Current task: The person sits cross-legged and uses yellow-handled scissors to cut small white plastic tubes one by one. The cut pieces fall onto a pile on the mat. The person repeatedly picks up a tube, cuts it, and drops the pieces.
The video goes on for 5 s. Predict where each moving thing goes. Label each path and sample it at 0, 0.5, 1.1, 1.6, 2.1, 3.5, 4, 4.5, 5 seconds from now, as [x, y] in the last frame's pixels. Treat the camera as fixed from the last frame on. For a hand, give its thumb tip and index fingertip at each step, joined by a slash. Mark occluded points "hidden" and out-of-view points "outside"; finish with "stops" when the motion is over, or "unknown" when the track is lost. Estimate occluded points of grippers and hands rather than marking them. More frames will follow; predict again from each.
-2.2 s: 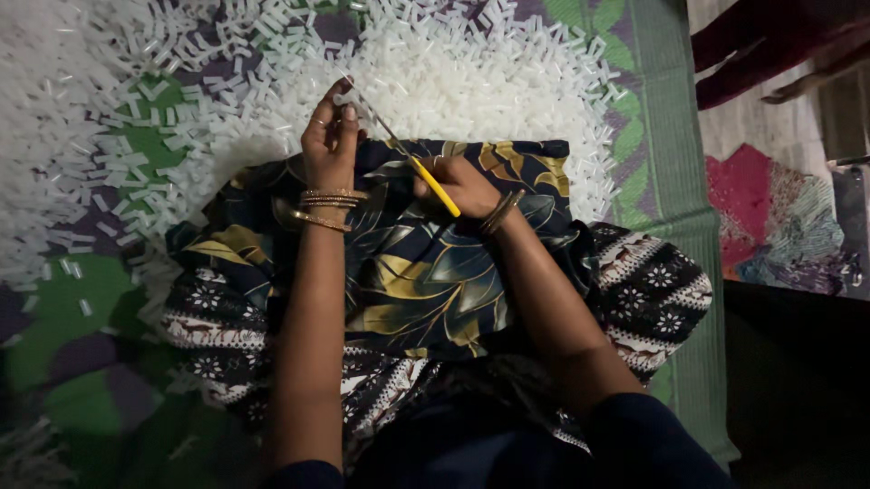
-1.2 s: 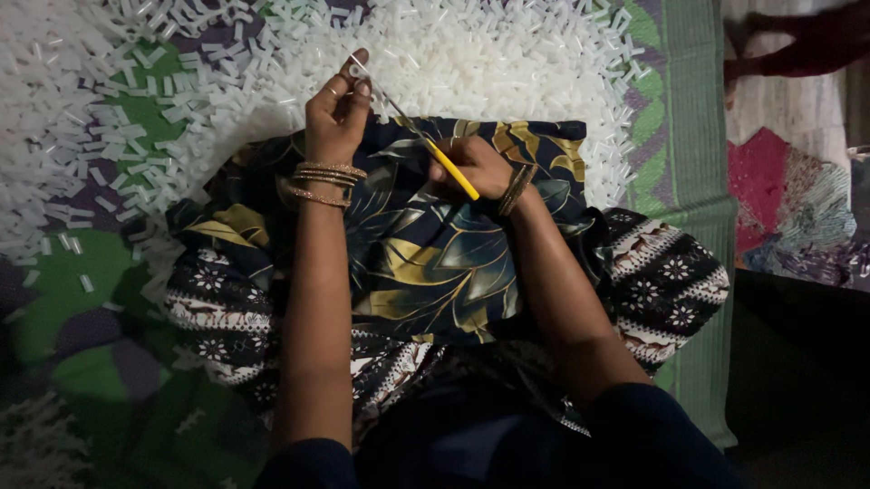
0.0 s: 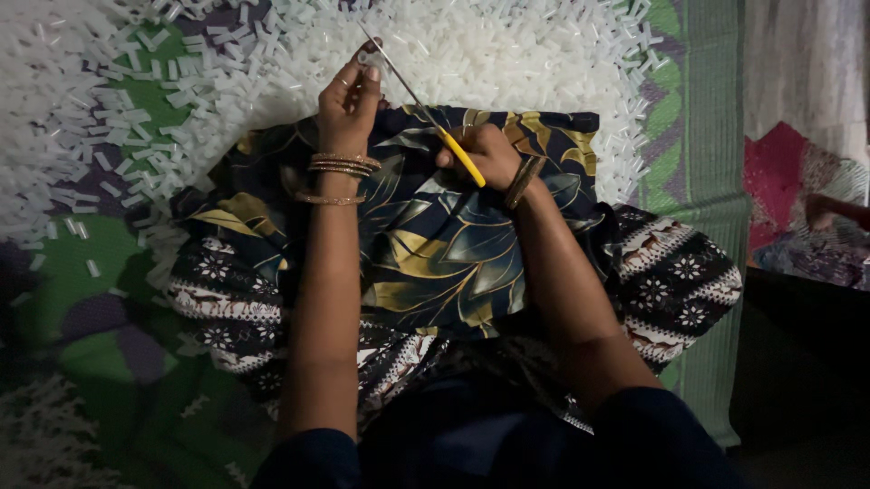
yellow-handled scissors: [430, 118] [430, 112] [429, 108] [449, 85] [464, 77] [438, 107] [440, 108] [439, 98] [438, 97]
bunch of small white plastic tubes: [370, 61] [381, 69] [376, 72] [420, 105] [430, 113] [398, 78] [396, 72] [408, 77] [400, 57]
left hand: [375, 69]/[379, 54] [387, 81]/[384, 59] [380, 80]/[380, 58] [437, 115]/[420, 86] [426, 111]/[421, 97] [399, 68]/[390, 68] [390, 65]/[387, 61] [404, 71]/[396, 71] [398, 70]/[393, 48]
right hand: [441, 160]/[445, 159] [438, 152]/[446, 151] [445, 146]/[445, 139] [434, 137]/[436, 117] [445, 122]/[443, 114] [442, 146]/[463, 134] [442, 143]/[453, 138] [438, 139]/[457, 125] [438, 138]/[456, 124]

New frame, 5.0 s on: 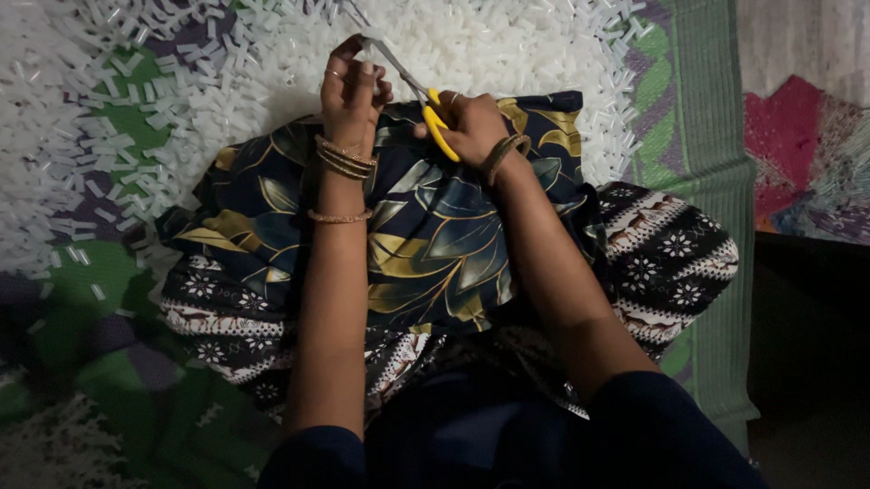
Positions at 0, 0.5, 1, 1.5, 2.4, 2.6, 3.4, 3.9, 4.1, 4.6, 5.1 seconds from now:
yellow-handled scissors: [416, 88] [416, 88] [440, 69] [448, 60] [444, 62] [442, 60] [471, 49] [471, 50] [465, 51] stops
bunch of small white plastic tubes: hidden hidden hidden hidden hidden hidden [404, 79] [414, 90] [415, 97] stops
left hand: [370, 66]/[362, 43] [379, 69]/[366, 44] [355, 61]/[347, 39] [134, 120]/[173, 85] outside outside [407, 80]/[396, 55] [410, 88]/[409, 74] [412, 94]/[412, 80] [416, 102]/[418, 89] [415, 108]/[415, 90]
right hand: [420, 132]/[438, 114] [432, 121]/[439, 110] [429, 101]/[438, 105] [434, 91]/[443, 96] [430, 95]/[450, 87] [427, 98]/[447, 94] [429, 90]/[437, 79] [438, 75]/[438, 71] [436, 83]/[433, 75] [431, 97]/[429, 75] [431, 105]/[436, 71]

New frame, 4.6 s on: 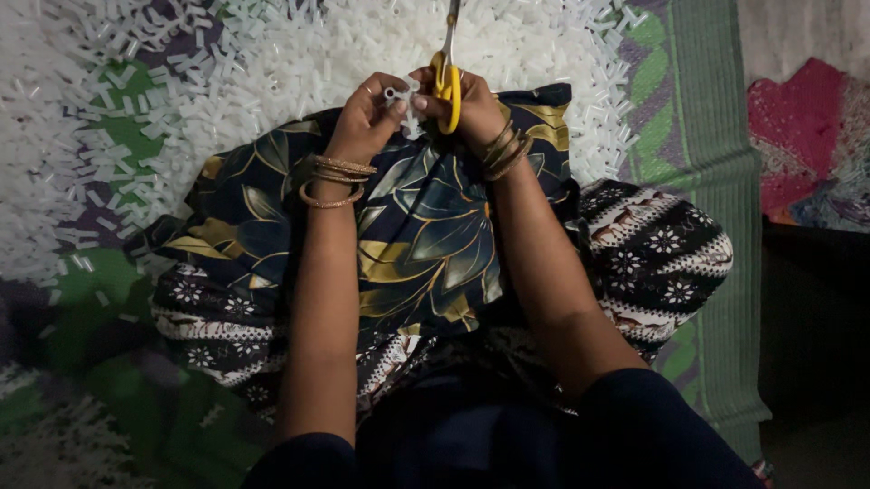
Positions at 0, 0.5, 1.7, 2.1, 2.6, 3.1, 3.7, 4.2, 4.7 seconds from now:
yellow-handled scissors: [447, 54] [451, 56] [408, 96] [395, 99] [424, 67] [418, 123] [430, 117] [455, 38] [464, 31]
bunch of small white plastic tubes: [405, 103] [407, 98] [395, 108] [387, 104] [338, 64] [308, 65] [298, 63] hidden hidden
left hand: [404, 105]/[406, 91] [406, 109]/[405, 91] [392, 115]/[393, 98] [393, 114]/[393, 88] [348, 68]/[333, 54] [316, 62]/[295, 48] [304, 52]/[287, 48] outside outside
right hand: [418, 100]/[415, 77] [419, 107]/[423, 71] [429, 116]/[439, 101] [436, 115]/[443, 107] [418, 110]/[421, 100] [424, 150]/[442, 152] [437, 139]/[443, 140] [438, 65]/[443, 79] [449, 59]/[451, 71]

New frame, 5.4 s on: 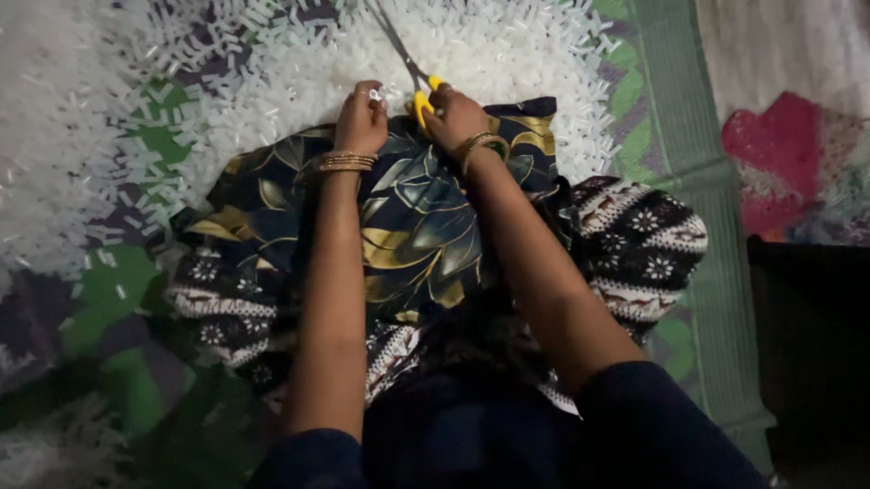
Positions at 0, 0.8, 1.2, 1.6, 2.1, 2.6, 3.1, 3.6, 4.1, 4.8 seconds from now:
yellow-handled scissors: [415, 72] [415, 87] [442, 64] [428, 105] [421, 90] [423, 95] [421, 98] [425, 95] [422, 99] [429, 93]
bunch of small white plastic tubes: [377, 95] [352, 86] [401, 100] [355, 26] [377, 30] [387, 59] [383, 66] [388, 65] [379, 57] hidden
left hand: [383, 100]/[377, 84] [359, 94]/[347, 76] [394, 98]/[382, 71] [346, 32]/[340, 23] [374, 32]/[368, 18] [382, 50]/[381, 57] [371, 51]/[377, 54] [382, 54]/[386, 53] [376, 56]/[379, 51] [391, 65]/[391, 74]
right hand: [418, 106]/[436, 99] [424, 124]/[430, 113] [419, 106]/[423, 100] [437, 133]/[439, 153] [426, 118]/[427, 131] [427, 122]/[432, 136] [430, 129]/[432, 134] [432, 125]/[434, 129] stops

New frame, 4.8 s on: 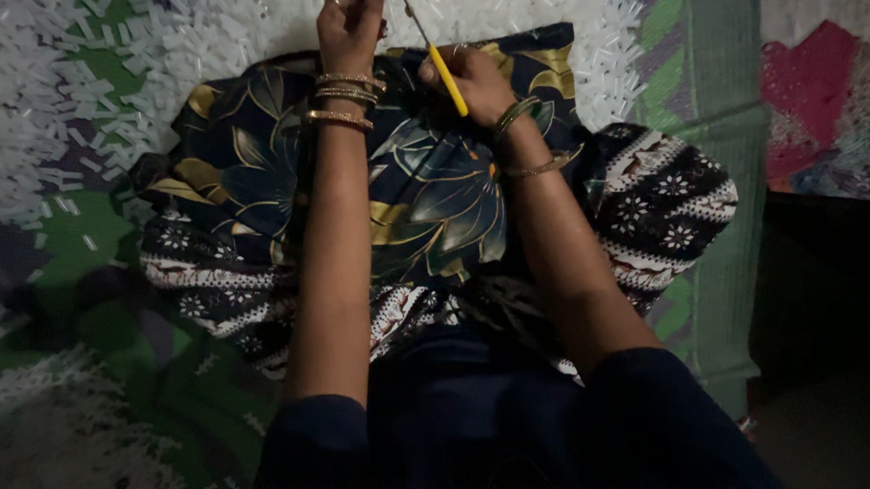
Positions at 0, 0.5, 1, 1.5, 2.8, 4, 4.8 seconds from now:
yellow-handled scissors: [423, 35] [422, 39] [432, 18] outside [408, 36] [412, 35] [417, 24]
bunch of small white plastic tubes: hidden hidden outside [397, 13] outside [369, 4] [395, 23]
left hand: outside/[374, 6] outside/[361, 20] [392, 8]/outside [397, 10]/outside outside [367, 2]/outside [391, 19]/outside
right hand: [423, 73]/[426, 71] [428, 77]/[426, 74] [414, 69]/[437, 57] [416, 27]/[415, 15] [418, 80]/[441, 52] [417, 74]/[444, 63] [421, 62]/[436, 63]

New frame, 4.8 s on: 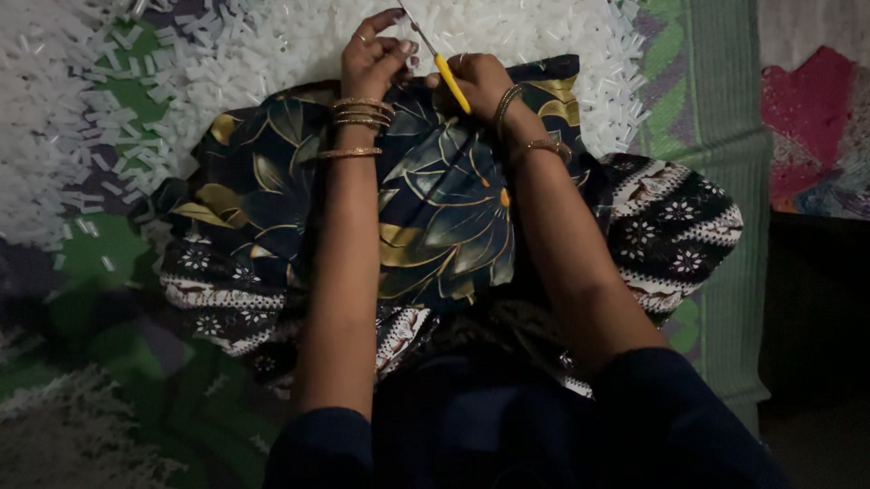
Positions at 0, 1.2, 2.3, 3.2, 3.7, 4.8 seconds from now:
yellow-handled scissors: [428, 45] [451, 17] [474, 8] [431, 69] [429, 63] [437, 55]
bunch of small white plastic tubes: hidden hidden [428, 49] [368, 27] [381, 30] [400, 42]
left hand: [404, 40]/[393, 11] outside [429, 56]/[423, 35] [374, 27]/[363, 21] [384, 32]/[376, 26] [403, 44]/[394, 35]
right hand: [432, 79]/[446, 80] [445, 54]/[459, 66] [448, 60]/[451, 48] [437, 109]/[451, 97] [434, 105]/[452, 97] [437, 96]/[454, 85]

